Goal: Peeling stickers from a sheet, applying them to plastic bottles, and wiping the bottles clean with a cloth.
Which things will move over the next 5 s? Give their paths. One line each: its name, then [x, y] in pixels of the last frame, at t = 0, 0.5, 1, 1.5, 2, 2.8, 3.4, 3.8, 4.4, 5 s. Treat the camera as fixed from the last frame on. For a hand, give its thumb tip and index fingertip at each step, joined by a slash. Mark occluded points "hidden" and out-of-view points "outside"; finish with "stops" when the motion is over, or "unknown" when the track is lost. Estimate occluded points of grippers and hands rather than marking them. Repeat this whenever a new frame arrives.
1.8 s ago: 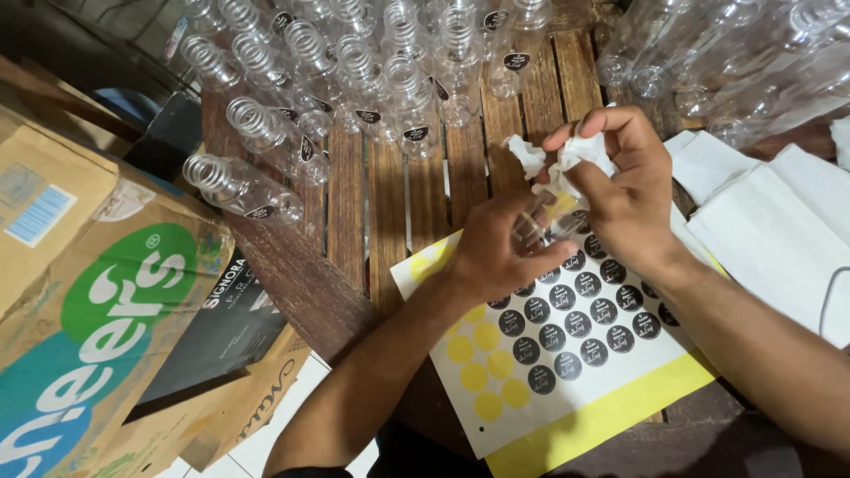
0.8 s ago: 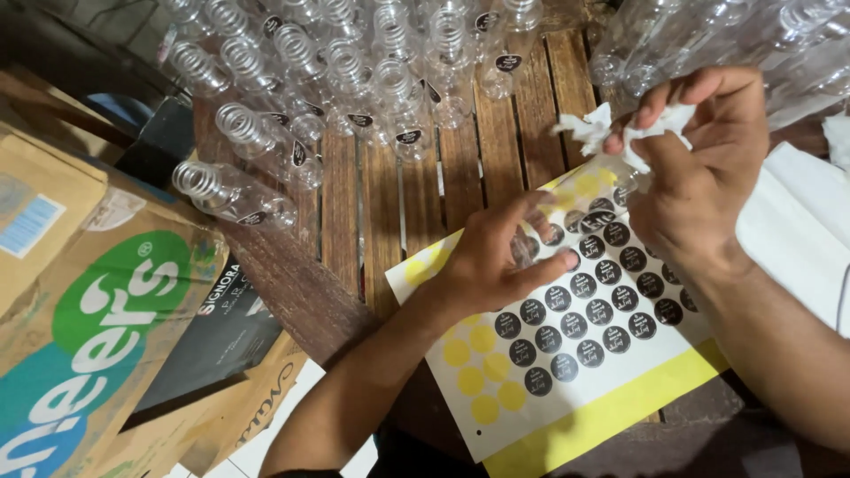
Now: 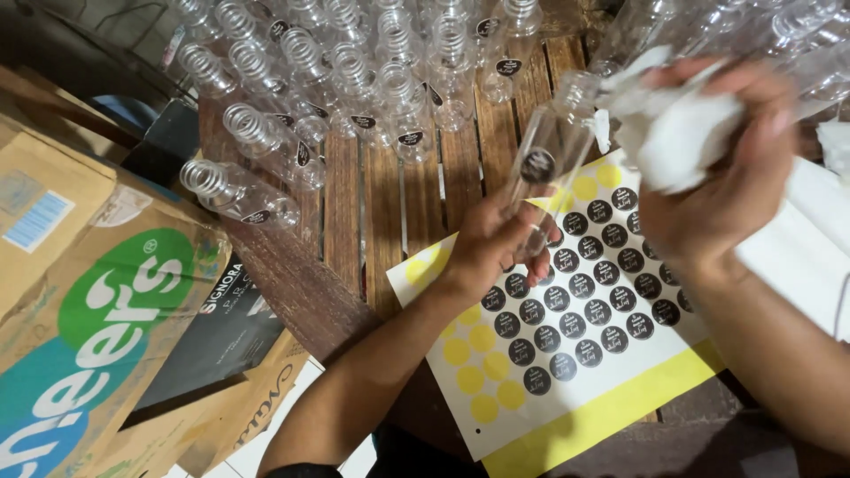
clear plastic bottle with round black sticker: [547, 162] [541, 150] [552, 150] [538, 160] [520, 145] [479, 125] [533, 153] [529, 146] [545, 155] [536, 221]
crumpled white tissue: [675, 126] [516, 203] [547, 198] [530, 205] [542, 190] [508, 179] [550, 203] [533, 209] [512, 237] [531, 206]
left hand: [530, 221]/[552, 190] [485, 170]/[525, 203] [512, 194]/[530, 225] [497, 205]/[544, 228] [505, 199]/[539, 220] [474, 183]/[510, 205] [527, 214]/[541, 223] [519, 207]/[529, 227] [510, 194]/[541, 229] [508, 200]/[557, 240]
right hand: [748, 126]/[694, 105] [510, 252]/[498, 263] [524, 229]/[538, 219] [549, 214]/[549, 207] [569, 195]/[603, 152] [553, 261]/[540, 194] [553, 186]/[575, 160] [533, 252]/[514, 197] [521, 230]/[513, 225] [520, 196]/[504, 146]

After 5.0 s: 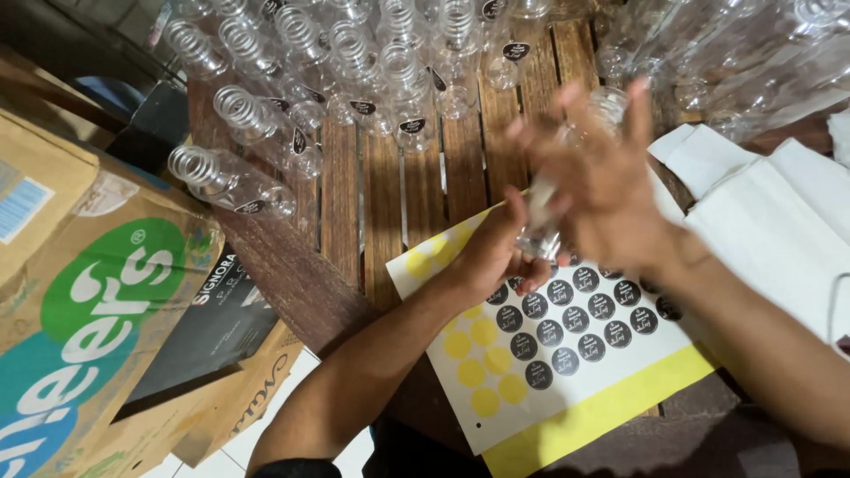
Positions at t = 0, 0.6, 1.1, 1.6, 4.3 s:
clear plastic bottle with round black sticker: [547, 212] [558, 158] [514, 134] [508, 133] [555, 205]
crumpled white tissue: [545, 197] [654, 150] [612, 150] [568, 196] [552, 160]
left hand: [519, 190]/[568, 232] [529, 201]/[574, 201] [501, 190]/[539, 164] [483, 191]/[534, 168] [539, 213]/[545, 164]
right hand: [532, 186]/[517, 132] [716, 110]/[694, 91] [614, 189]/[633, 114] [552, 156]/[535, 142] [561, 169]/[515, 123]

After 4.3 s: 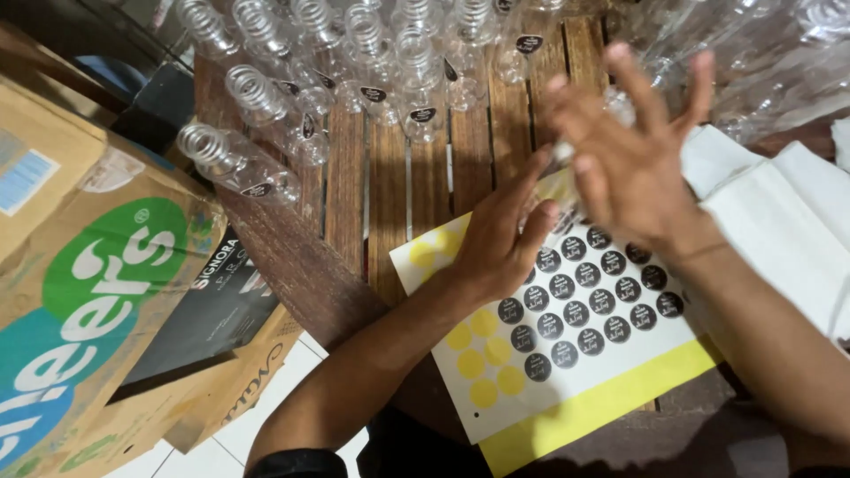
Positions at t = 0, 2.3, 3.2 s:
crumpled white tissue: [563, 154] [568, 149] [619, 124]
left hand: [549, 206]/[555, 159] [528, 183]/[563, 211] [548, 179]/[580, 195]
right hand: [572, 164]/[528, 116] [554, 147]/[543, 107] [634, 113]/[587, 82]

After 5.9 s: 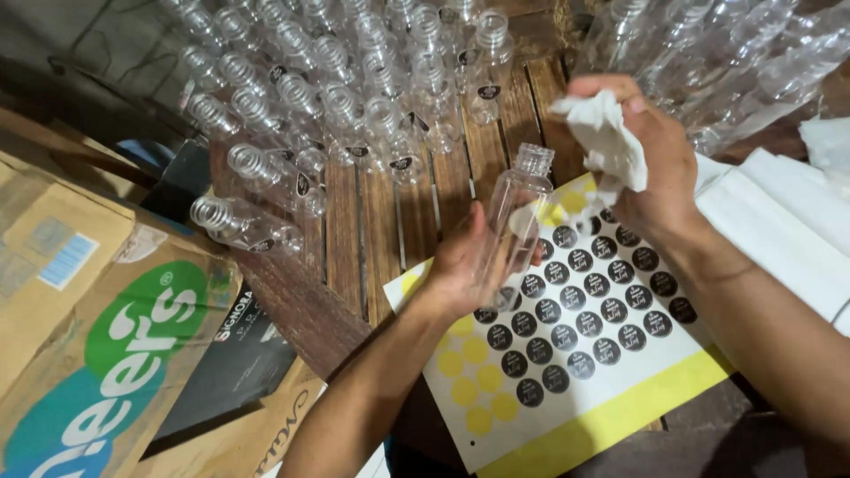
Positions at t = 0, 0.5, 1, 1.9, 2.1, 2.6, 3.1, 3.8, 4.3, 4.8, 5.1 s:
clear plastic bottle with round black sticker: [514, 226] [512, 218] [497, 209] [499, 190] [512, 194] [520, 195] [511, 264] [485, 217] [511, 249] [517, 257] [523, 257]
crumpled white tissue: [607, 135] [597, 155] [564, 169] [481, 243] hidden hidden hidden hidden [540, 178] [557, 188] [546, 177]
left hand: [477, 212]/[526, 201] [489, 201]/[540, 196] [466, 189]/[516, 185] [487, 192]/[518, 188] [495, 190]/[528, 187] [450, 249]/[508, 224] [502, 212]/[524, 223] [385, 303]/[474, 201] [496, 214]/[539, 207] [500, 216]/[548, 203] [510, 224]/[542, 203]
right hand: [632, 97]/[578, 92] [608, 109]/[584, 105] [593, 139]/[583, 129] [498, 260]/[489, 253] [498, 263]/[471, 257] [482, 262]/[480, 256] [508, 215]/[500, 164] [468, 318]/[445, 301] [558, 167]/[519, 157] [564, 179]/[535, 178] [559, 173]/[556, 199]

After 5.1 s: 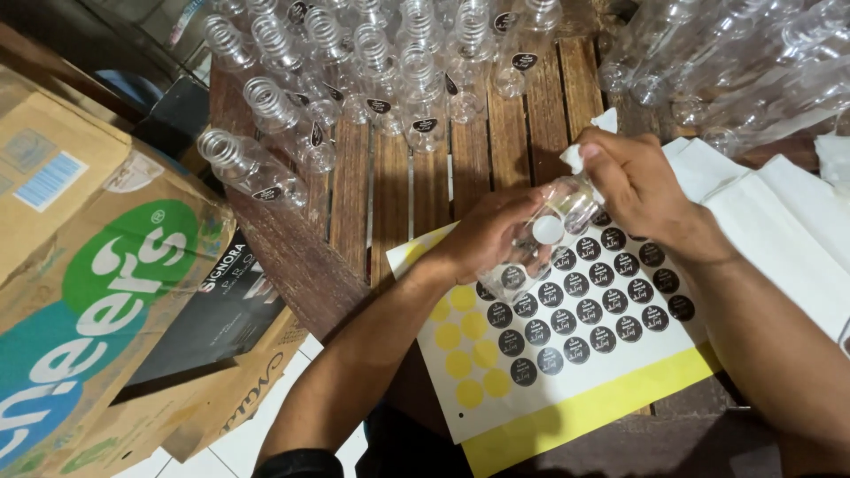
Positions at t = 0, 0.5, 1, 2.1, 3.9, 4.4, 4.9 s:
clear plastic bottle with round black sticker: [542, 236] [558, 207] [542, 233] [555, 219] [528, 276] [525, 259] [499, 203]
crumpled white tissue: [575, 157] [569, 147] [585, 146] [561, 185] hidden [582, 193] [549, 197]
left hand: [540, 198]/[568, 183] [570, 233]/[558, 175] [553, 210]/[579, 208] [563, 269]/[544, 200] [518, 212]/[554, 233] [489, 221]/[561, 226] [467, 173]/[520, 165]
right hand: [590, 154]/[581, 181] [582, 140]/[576, 171] [602, 141]/[580, 164] [585, 172]/[558, 172] [547, 232]/[509, 212] [617, 144]/[562, 139] [550, 236]/[546, 157]

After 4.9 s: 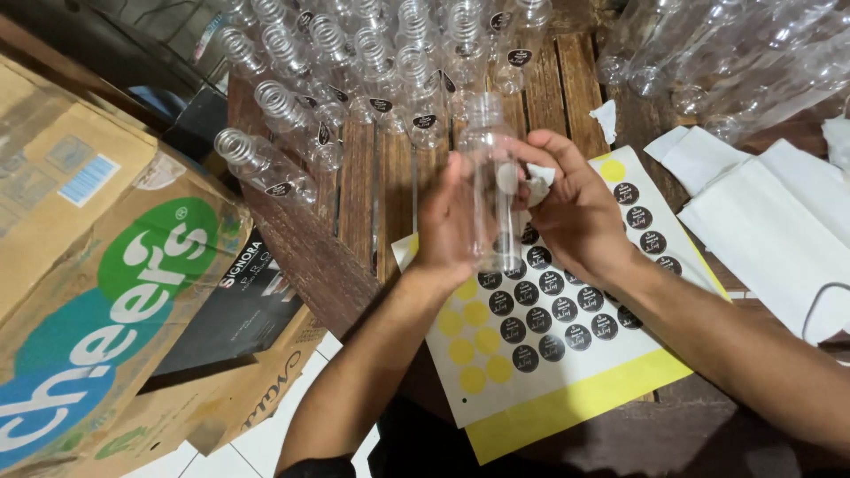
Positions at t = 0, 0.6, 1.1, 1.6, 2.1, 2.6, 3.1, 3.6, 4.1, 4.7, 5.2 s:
clear plastic bottle with round black sticker: [489, 189] [508, 209] [511, 251] [514, 229] [501, 226] [504, 227] [506, 223] [517, 231] [491, 179] [518, 257] [523, 188]
crumpled white tissue: [538, 182] [519, 176] [523, 211] [558, 167] [552, 202] [526, 171] [573, 192] [561, 160] [490, 241] [501, 224] [477, 298]
left hand: [456, 160]/[510, 153] [489, 170]/[531, 184] [500, 176]/[545, 188] [496, 191]/[550, 194] [480, 181]/[533, 186] [480, 181]/[528, 188] [492, 190]/[529, 187] [507, 202]/[539, 193] [466, 184]/[507, 208] [465, 206]/[507, 201] [448, 253]/[485, 228]
right hand: [540, 220]/[533, 143] [527, 192]/[526, 177] [513, 234]/[508, 192] [563, 167]/[547, 155] [562, 167]/[581, 137] [576, 188]/[560, 197] [576, 162]/[587, 153] [563, 182]/[564, 212] [505, 252]/[498, 242] [509, 205]/[482, 167] [486, 263]/[468, 261]

